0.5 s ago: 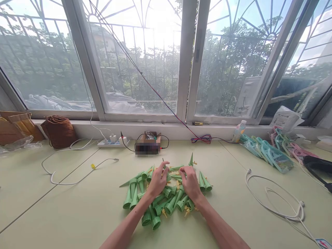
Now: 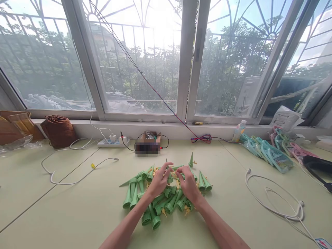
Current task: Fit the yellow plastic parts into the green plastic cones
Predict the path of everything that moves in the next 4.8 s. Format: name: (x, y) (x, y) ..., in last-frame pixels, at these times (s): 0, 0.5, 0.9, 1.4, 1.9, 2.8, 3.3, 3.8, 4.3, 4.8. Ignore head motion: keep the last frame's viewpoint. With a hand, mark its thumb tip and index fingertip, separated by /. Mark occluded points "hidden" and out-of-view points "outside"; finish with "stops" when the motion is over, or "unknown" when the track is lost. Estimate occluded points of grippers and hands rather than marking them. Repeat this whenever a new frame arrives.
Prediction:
green plastic cone: (167, 170) (165, 174) (166, 177) (167, 178) (164, 180) (165, 184) (165, 184) (166, 181) (168, 176) (172, 169)
small yellow plastic valve: (177, 174) (176, 173) (175, 173) (173, 174) hidden hidden hidden (172, 183) (175, 177) (180, 169)
left hand: (171, 169)/(175, 164) (169, 166)/(172, 161) (170, 167)/(173, 163) (171, 168)/(174, 162) (171, 172)/(173, 167) (173, 175)/(175, 171) (174, 175)/(176, 171) (172, 171)/(176, 168) stops
right hand: (177, 172)/(176, 175) (178, 171)/(176, 174) (178, 172)/(176, 173) (176, 175)/(173, 177) (174, 177)/(172, 179) (173, 178)/(170, 180) (172, 178)/(172, 180) (172, 175)/(171, 182) (176, 171)/(176, 179) (182, 166)/(179, 172)

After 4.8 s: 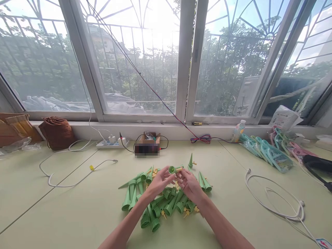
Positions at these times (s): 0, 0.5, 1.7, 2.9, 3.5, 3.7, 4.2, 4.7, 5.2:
small yellow plastic valve: (179, 169) (176, 170) (176, 173) (177, 176) (177, 179) (177, 179) (177, 179) (178, 176) (178, 176)
left hand: (174, 172)/(177, 169) (174, 172)/(177, 171) (174, 171)/(175, 176) (175, 174)/(174, 182) (175, 174)/(169, 185) (174, 175)/(169, 185) (175, 176)/(168, 186) (171, 169)/(174, 172) (172, 171)/(173, 170)
right hand: (181, 167)/(179, 173) (178, 170)/(177, 174) (175, 174)/(177, 171) (174, 179)/(173, 171) (173, 182)/(172, 175) (173, 182)/(172, 170) (174, 182)/(171, 169) (174, 178)/(174, 168) (174, 178)/(173, 170)

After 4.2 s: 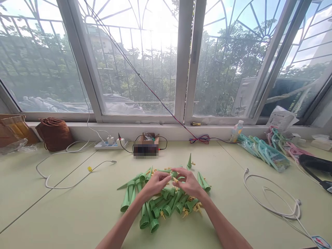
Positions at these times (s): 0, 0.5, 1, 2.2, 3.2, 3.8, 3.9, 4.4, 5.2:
green plastic cone: (174, 174) (172, 174) (172, 175) (170, 175) (171, 175) (171, 176) (171, 176) (171, 179) (170, 182)
left hand: (174, 176)/(166, 186) (170, 169)/(173, 173) (171, 172)/(172, 170) (170, 170)/(170, 174) (172, 173)/(172, 178) (172, 174)/(169, 182) (173, 173)/(168, 183) (174, 175)/(169, 185) (174, 176)/(167, 186)
right hand: (172, 182)/(170, 170) (173, 178)/(173, 169) (173, 179)/(172, 171) (172, 182)/(167, 177) (174, 181)/(169, 176) (174, 183)/(171, 175) (174, 183)/(171, 175) (173, 185)/(171, 176) (172, 190)/(173, 175)

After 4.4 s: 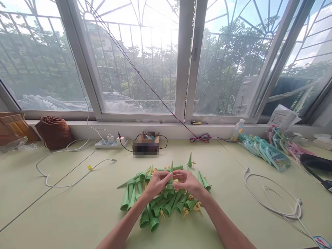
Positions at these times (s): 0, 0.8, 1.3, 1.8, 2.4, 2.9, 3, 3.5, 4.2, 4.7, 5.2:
green plastic cone: (171, 178) (170, 181) (168, 174) (169, 173) (173, 172) (173, 173) (173, 173) (174, 173) (174, 174) (173, 174) (172, 172)
small yellow plastic valve: (176, 181) (175, 181) (174, 175) (174, 174) (178, 170) stops
left hand: (174, 174)/(169, 184) (174, 175)/(167, 185) (170, 168)/(167, 178) (170, 168)/(170, 168) (175, 176)/(174, 167) (173, 177)/(176, 169) (173, 177)/(176, 169) (172, 176)/(176, 170) (172, 177)/(176, 172) stops
right hand: (173, 184)/(172, 175) (173, 189)/(173, 174) (172, 178)/(172, 180) (173, 175)/(174, 181) (177, 170)/(178, 175) (177, 169)/(178, 176) (177, 169)/(178, 176) (177, 169)/(178, 175) (176, 170)/(178, 176) stops

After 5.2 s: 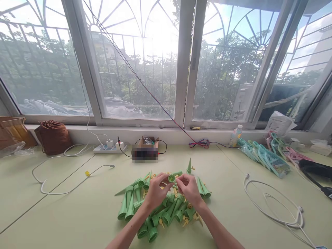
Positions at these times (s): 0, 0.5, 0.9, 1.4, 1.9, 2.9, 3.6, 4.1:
left hand: (173, 183)/(174, 180) (173, 178)/(171, 180) (172, 177)/(172, 179) (170, 176)/(171, 180) (168, 175)/(168, 179) (165, 170)/(166, 175) (166, 171)/(168, 176) (170, 174)/(172, 174)
right hand: (175, 178)/(177, 184) (175, 178)/(177, 185) (175, 178)/(176, 185) (175, 179)/(176, 185) (175, 179)/(176, 184) (179, 175)/(177, 187) (176, 176)/(174, 179) (171, 181)/(172, 174)

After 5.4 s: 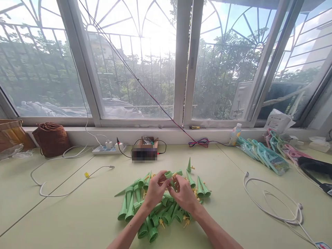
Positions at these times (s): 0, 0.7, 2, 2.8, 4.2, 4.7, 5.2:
right hand: (171, 186)/(173, 187) (173, 187)/(173, 186) (173, 189)/(172, 186) (171, 192)/(169, 184) stops

